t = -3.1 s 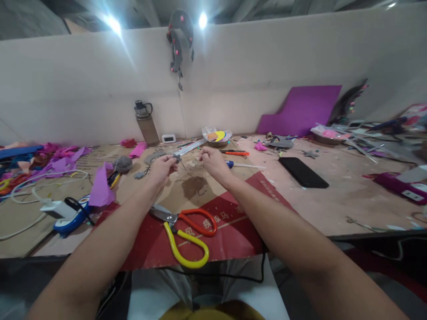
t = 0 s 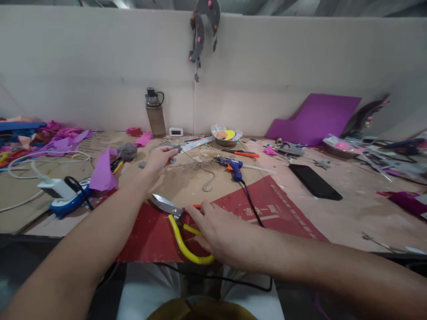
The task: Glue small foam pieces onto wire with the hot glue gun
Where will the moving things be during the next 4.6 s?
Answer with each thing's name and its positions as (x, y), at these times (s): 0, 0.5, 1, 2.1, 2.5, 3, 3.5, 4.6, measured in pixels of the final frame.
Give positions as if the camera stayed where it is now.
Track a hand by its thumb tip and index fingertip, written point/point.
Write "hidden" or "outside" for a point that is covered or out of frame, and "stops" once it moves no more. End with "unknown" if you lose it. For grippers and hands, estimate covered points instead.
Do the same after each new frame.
scissors with red and yellow handles: hidden (199, 168) (218, 167) (208, 178) (209, 178) (208, 173) stops
small gray and blue foam star: (177, 148) (168, 145) (195, 162) (179, 139) (181, 140) (184, 141) (185, 140) (183, 149)
left hand: (179, 150)/(175, 152) (167, 145)/(166, 146) (192, 164)/(192, 165) (181, 144)/(177, 147) (181, 143)/(179, 148) (184, 146)/(183, 149) (184, 144)/(183, 148) (187, 152)/(187, 156)

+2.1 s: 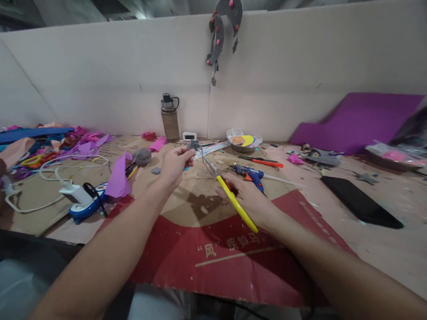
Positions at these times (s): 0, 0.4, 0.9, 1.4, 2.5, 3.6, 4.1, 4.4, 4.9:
scissors with red and yellow handles: (227, 190) (227, 190) (226, 183) (226, 180) (228, 183) (227, 183) (228, 182) (232, 182) (218, 201)
small gray and blue foam star: (195, 146) (198, 147) (201, 148) (202, 148) (199, 156) (201, 155) (201, 154) (194, 151) (176, 139)
left hand: (197, 151)/(193, 154) (198, 150)/(195, 155) (200, 153)/(199, 157) (200, 152)/(199, 156) (203, 160)/(203, 164) (201, 156)/(201, 162) (200, 156)/(200, 161) (191, 153)/(192, 158) (176, 141)/(176, 145)
right hand: (216, 190)/(216, 184) (219, 189)/(215, 183) (228, 185)/(223, 168) (232, 182)/(226, 167) (233, 187)/(227, 172) (233, 185)/(226, 171) (234, 183)/(227, 171) (227, 184)/(223, 178) (221, 205)/(215, 191)

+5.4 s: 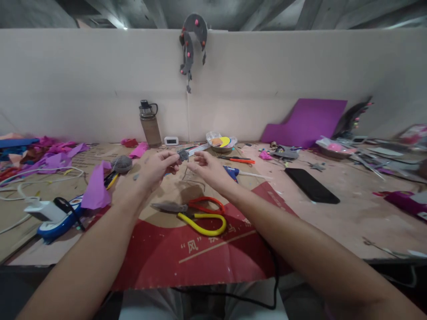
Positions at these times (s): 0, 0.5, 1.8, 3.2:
small gray and blue foam star: (183, 156) (184, 158) (199, 169) (180, 157)
left hand: (180, 156)/(179, 161) (183, 159)/(181, 165) (197, 168)/(193, 172) (177, 158)/(176, 160)
right hand: (189, 164)/(191, 157) (193, 170)/(191, 169) (198, 160)/(199, 167) unknown

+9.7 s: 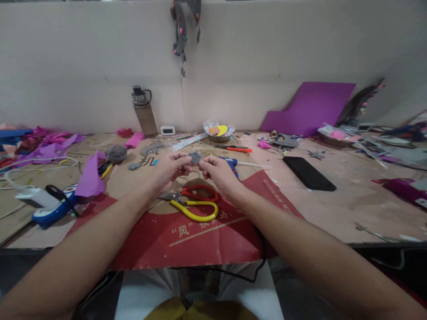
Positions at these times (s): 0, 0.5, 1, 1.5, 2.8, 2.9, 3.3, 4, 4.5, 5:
small gray and blue foam star: (195, 158) (195, 164) (195, 166) (197, 162) (197, 159) (198, 160) (194, 158) (172, 150) (170, 150) (174, 148)
thin gray wire piece: hidden hidden hidden hidden hidden hidden hidden hidden (198, 148) (214, 129)
left hand: (194, 157)/(191, 160) (196, 164)/(191, 166) (196, 167)/(190, 169) (198, 164)/(195, 166) (195, 161)/(192, 167) (197, 162)/(193, 169) (194, 160)/(190, 162) (172, 153)/(170, 155) (172, 151)/(171, 151) (172, 152)/(174, 151)
right hand: (199, 162)/(203, 168) (199, 164)/(201, 166) (196, 165)/(199, 168) (200, 164)/(204, 165) (206, 155)/(205, 154) (207, 154)/(206, 156) (198, 157)/(199, 159) (178, 186)/(180, 188) (203, 137)/(208, 142) (217, 127)/(219, 126)

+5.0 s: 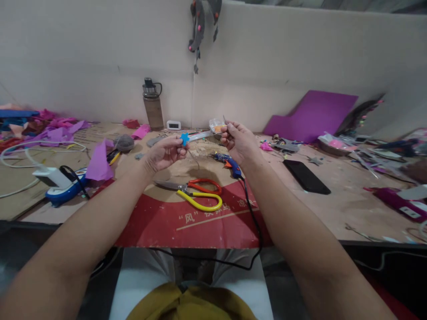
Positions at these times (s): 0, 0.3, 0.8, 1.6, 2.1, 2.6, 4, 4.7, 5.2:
small gray and blue foam star: (185, 140) (171, 125) (159, 115) (165, 115) (164, 115) (187, 135) (197, 154) (193, 151) (191, 149)
thin gray wire piece: (225, 124) (204, 144) (197, 153) (178, 150) (179, 150) (190, 155) (219, 136) (245, 133) (240, 133)
left hand: (183, 143)/(185, 143) (170, 127)/(172, 130) (157, 117)/(160, 120) (163, 118)/(169, 122) (163, 115)/(164, 124) (185, 138)/(187, 139) (195, 156)/(193, 158) (192, 153)/(187, 156) (192, 152)/(187, 155)
right hand: (227, 124)/(229, 123) (207, 144)/(208, 140) (203, 148)/(206, 145) (200, 146)/(200, 141) (208, 151)/(198, 148) (191, 144)/(188, 142) (226, 124)/(230, 129) (268, 105)/(269, 115) (260, 108)/(261, 116)

